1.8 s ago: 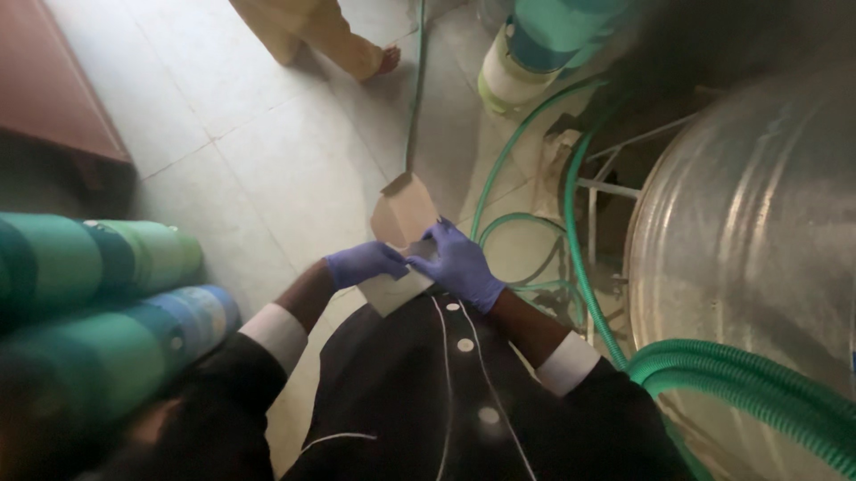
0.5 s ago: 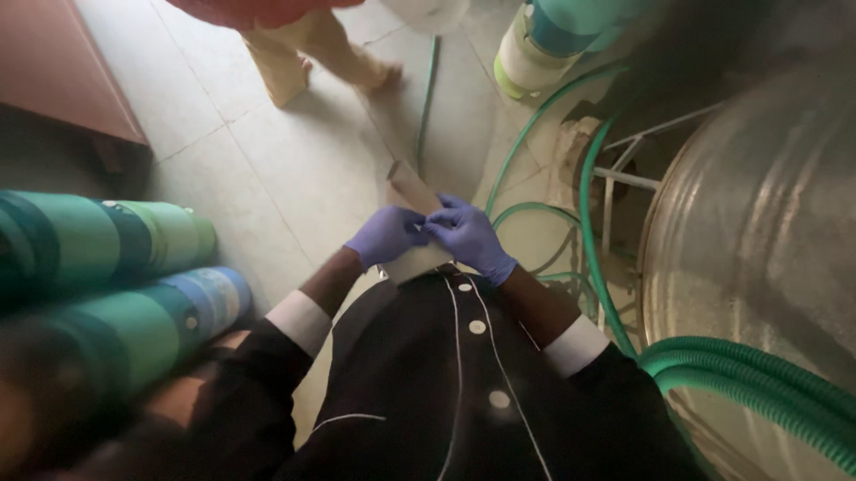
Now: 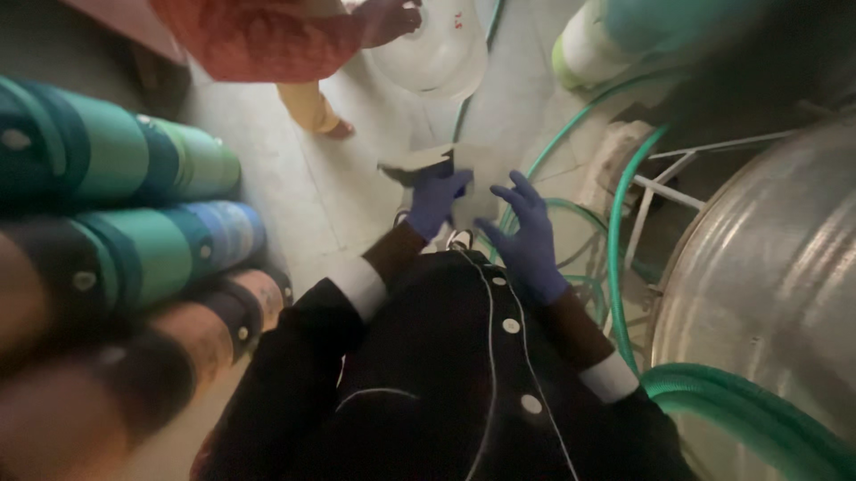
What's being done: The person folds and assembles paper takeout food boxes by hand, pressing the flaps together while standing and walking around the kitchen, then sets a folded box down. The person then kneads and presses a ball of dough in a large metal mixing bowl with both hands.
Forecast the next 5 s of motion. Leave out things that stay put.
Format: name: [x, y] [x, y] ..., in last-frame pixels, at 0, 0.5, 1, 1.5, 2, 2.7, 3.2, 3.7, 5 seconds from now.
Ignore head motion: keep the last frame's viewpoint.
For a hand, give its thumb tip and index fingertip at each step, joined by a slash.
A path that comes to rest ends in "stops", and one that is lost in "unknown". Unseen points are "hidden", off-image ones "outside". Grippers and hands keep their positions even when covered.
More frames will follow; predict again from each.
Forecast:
paper takeout box: [444, 180] [467, 186] [423, 215] [406, 211] [339, 286] [378, 458] outside outside outside
left hand: [473, 171]/[475, 171] [483, 172]/[495, 165] [460, 203]/[465, 198] [417, 185]/[429, 193] [379, 299]/[383, 286] outside outside outside outside
right hand: [477, 224]/[494, 188] [497, 218]/[503, 180] [469, 204]/[467, 183] [449, 240]/[435, 217] [388, 300]/[388, 275] [400, 460]/[455, 476] outside outside outside

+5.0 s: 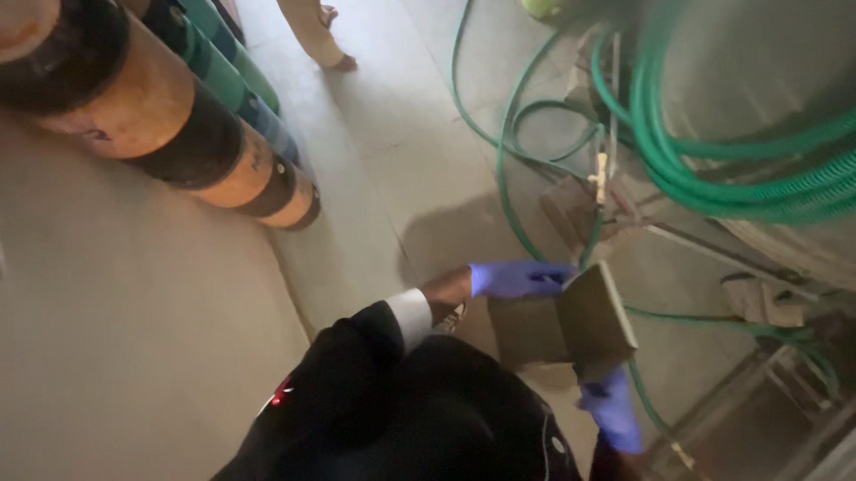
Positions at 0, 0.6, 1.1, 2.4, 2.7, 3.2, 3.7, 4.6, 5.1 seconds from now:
paper takeout box: [568, 327] [569, 277] [590, 272] [630, 265] [625, 278] [680, 376] outside outside outside
left hand: [558, 291]/[574, 278] [569, 233]/[554, 232] [599, 229]/[573, 235] [613, 247]/[612, 221] [606, 237]/[600, 243] [651, 345]/[657, 336] outside outside outside
right hand: [576, 394]/[581, 372] [607, 269]/[593, 288] [650, 251]/[615, 277] [648, 272]/[640, 268] [624, 316]/[616, 312] [655, 399]/[675, 397] outside outside outside

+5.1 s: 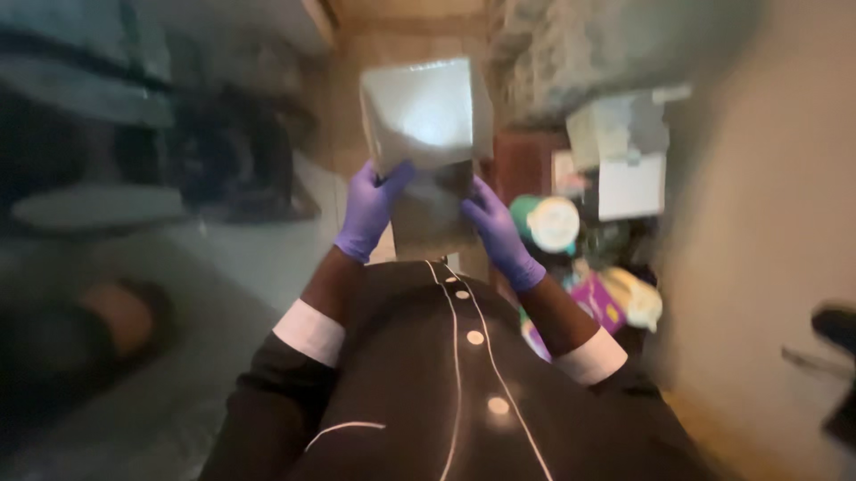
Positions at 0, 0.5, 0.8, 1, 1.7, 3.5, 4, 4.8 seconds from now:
paper takeout box: [425, 158] outside outside outside outside outside outside outside
left hand: [409, 175]/[409, 170] outside outside outside outside outside outside outside
right hand: [467, 214]/[465, 183] outside outside outside unknown

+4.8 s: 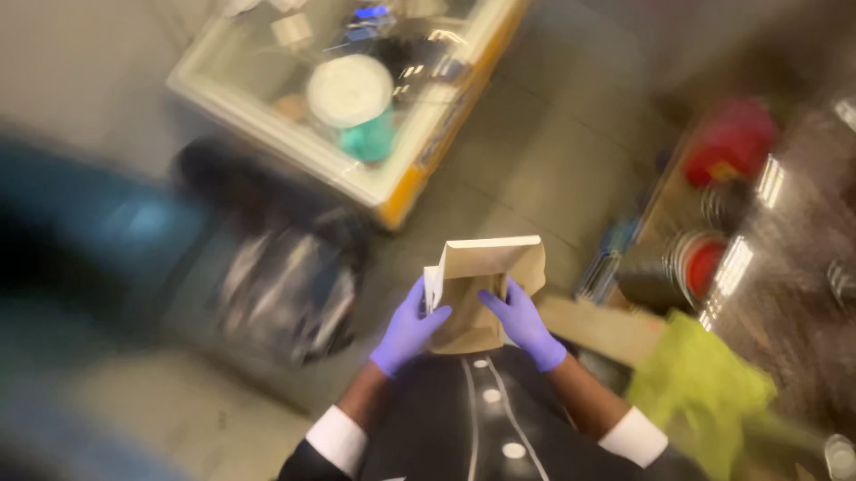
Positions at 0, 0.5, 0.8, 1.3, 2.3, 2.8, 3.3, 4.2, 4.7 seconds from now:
paper takeout box: [481, 291] [594, 122] [615, 28] outside outside outside hidden hidden hidden
left hand: [448, 309]/[437, 273] [583, 132]/[568, 116] [607, 14]/[601, 24] outside outside outside outside outside outside
right hand: [486, 296]/[486, 280] [626, 134]/[611, 128] [675, 26]/[671, 19] [714, 11]/[710, 31] outside outside outside outside outside

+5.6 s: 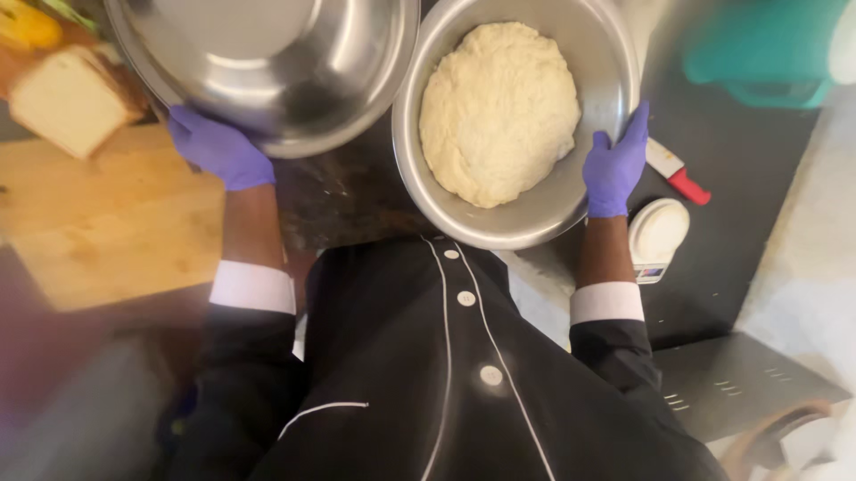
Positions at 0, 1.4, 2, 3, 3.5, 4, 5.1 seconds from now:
upturned steel cover bowl: [261, 33] [337, 107] stops
large steel mixing bowl: [516, 114] [536, 128] [540, 135] [512, 128] [518, 129] [520, 131] [522, 146]
ball of dough: [499, 114] [519, 121] [517, 156] [469, 143] [487, 158] [500, 179] [499, 170]
left hand: [151, 88]/[164, 68] [433, 129]/[419, 113] [444, 126]/[430, 114] [418, 137]/[401, 127] [416, 133]/[402, 126] [422, 123]/[405, 114] [440, 174]/[418, 155]
right hand: [600, 136]/[647, 102] [462, 161]/[488, 90] [524, 125]/[528, 125] [519, 139]/[513, 135] [457, 120]/[456, 103] [447, 176]/[427, 155] [566, 153]/[560, 145]

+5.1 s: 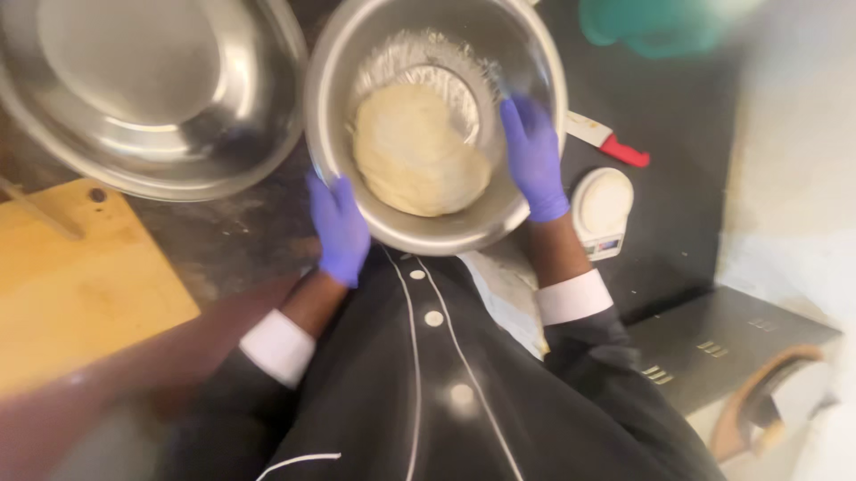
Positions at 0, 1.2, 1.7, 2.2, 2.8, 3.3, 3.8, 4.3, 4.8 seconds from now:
large steel mixing bowl: [436, 118] [440, 130] [442, 137] [446, 134] [442, 124] [436, 124] [433, 112] [459, 117] [482, 105]
ball of dough: [417, 150] [396, 157] [533, 124] [433, 144] [441, 114] [428, 160] [431, 114] [450, 157] [473, 84]
left hand: [344, 166]/[317, 149] [328, 152]/[312, 138] [333, 152]/[324, 142] [337, 144]/[327, 137] [328, 129]/[306, 117] [325, 134]/[307, 125] [323, 126]/[297, 116] [349, 125]/[330, 117] [371, 111]/[347, 103]
right hand: [489, 117]/[485, 111] [403, 151]/[394, 128] [556, 141]/[544, 103] [448, 135]/[483, 76] [437, 119]/[436, 69] [406, 195]/[405, 137] [423, 166]/[427, 110] [431, 206]/[414, 151] [443, 66]/[467, 22]

